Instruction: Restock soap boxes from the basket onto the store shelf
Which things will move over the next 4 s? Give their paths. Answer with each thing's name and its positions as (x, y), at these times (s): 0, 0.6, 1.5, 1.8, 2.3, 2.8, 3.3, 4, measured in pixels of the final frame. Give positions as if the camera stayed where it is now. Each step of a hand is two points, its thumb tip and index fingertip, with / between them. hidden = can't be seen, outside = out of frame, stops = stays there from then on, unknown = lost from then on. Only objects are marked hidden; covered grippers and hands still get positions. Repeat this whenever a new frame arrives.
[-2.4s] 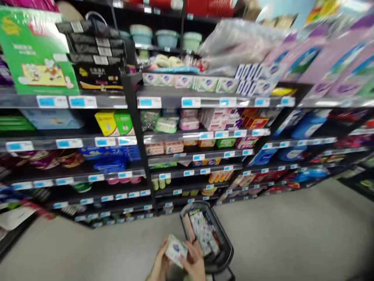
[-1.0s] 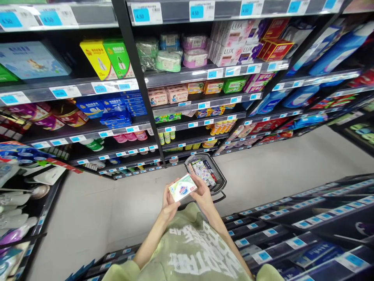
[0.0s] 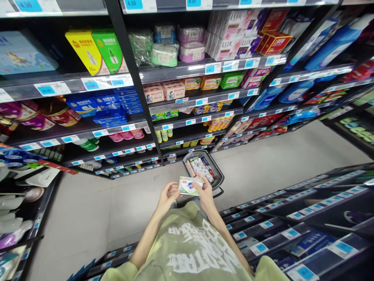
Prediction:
white and green soap box: (190, 186) (188, 186) (185, 185) (188, 186) (198, 191) (187, 190) (184, 188) (180, 188)
left hand: (180, 191)/(179, 184) (178, 189)/(179, 184) (182, 191)/(175, 184) (188, 198)/(185, 193) (191, 203)/(192, 202) (184, 198)/(185, 186) (180, 196)/(175, 181) (170, 192)/(168, 188)

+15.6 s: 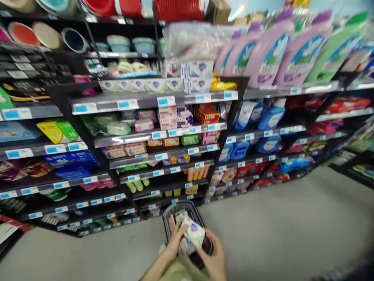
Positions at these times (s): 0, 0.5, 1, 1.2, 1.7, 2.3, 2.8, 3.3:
left hand: (188, 224)/(187, 220) (185, 227)/(187, 219) (190, 229)/(192, 218) (191, 227)/(192, 216) (190, 226)/(191, 215) (187, 233)/(188, 218) (187, 230)/(186, 216) (192, 226)/(190, 214)
right hand: (198, 243)/(206, 233) (197, 252)/(210, 234) (203, 249)/(212, 240) (204, 248)/(212, 244) (207, 246)/(213, 242) (210, 249)/(221, 245) (210, 243)/(214, 238) (211, 236)/(211, 231)

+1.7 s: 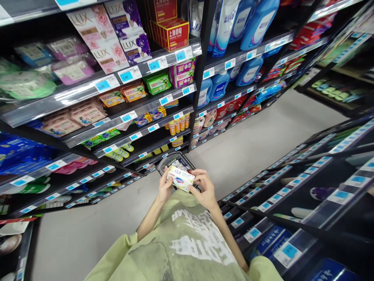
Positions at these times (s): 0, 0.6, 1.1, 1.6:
right hand: (189, 186)/(193, 181) (191, 187)/(200, 182) (191, 183)/(194, 178) (192, 177)/(192, 173)

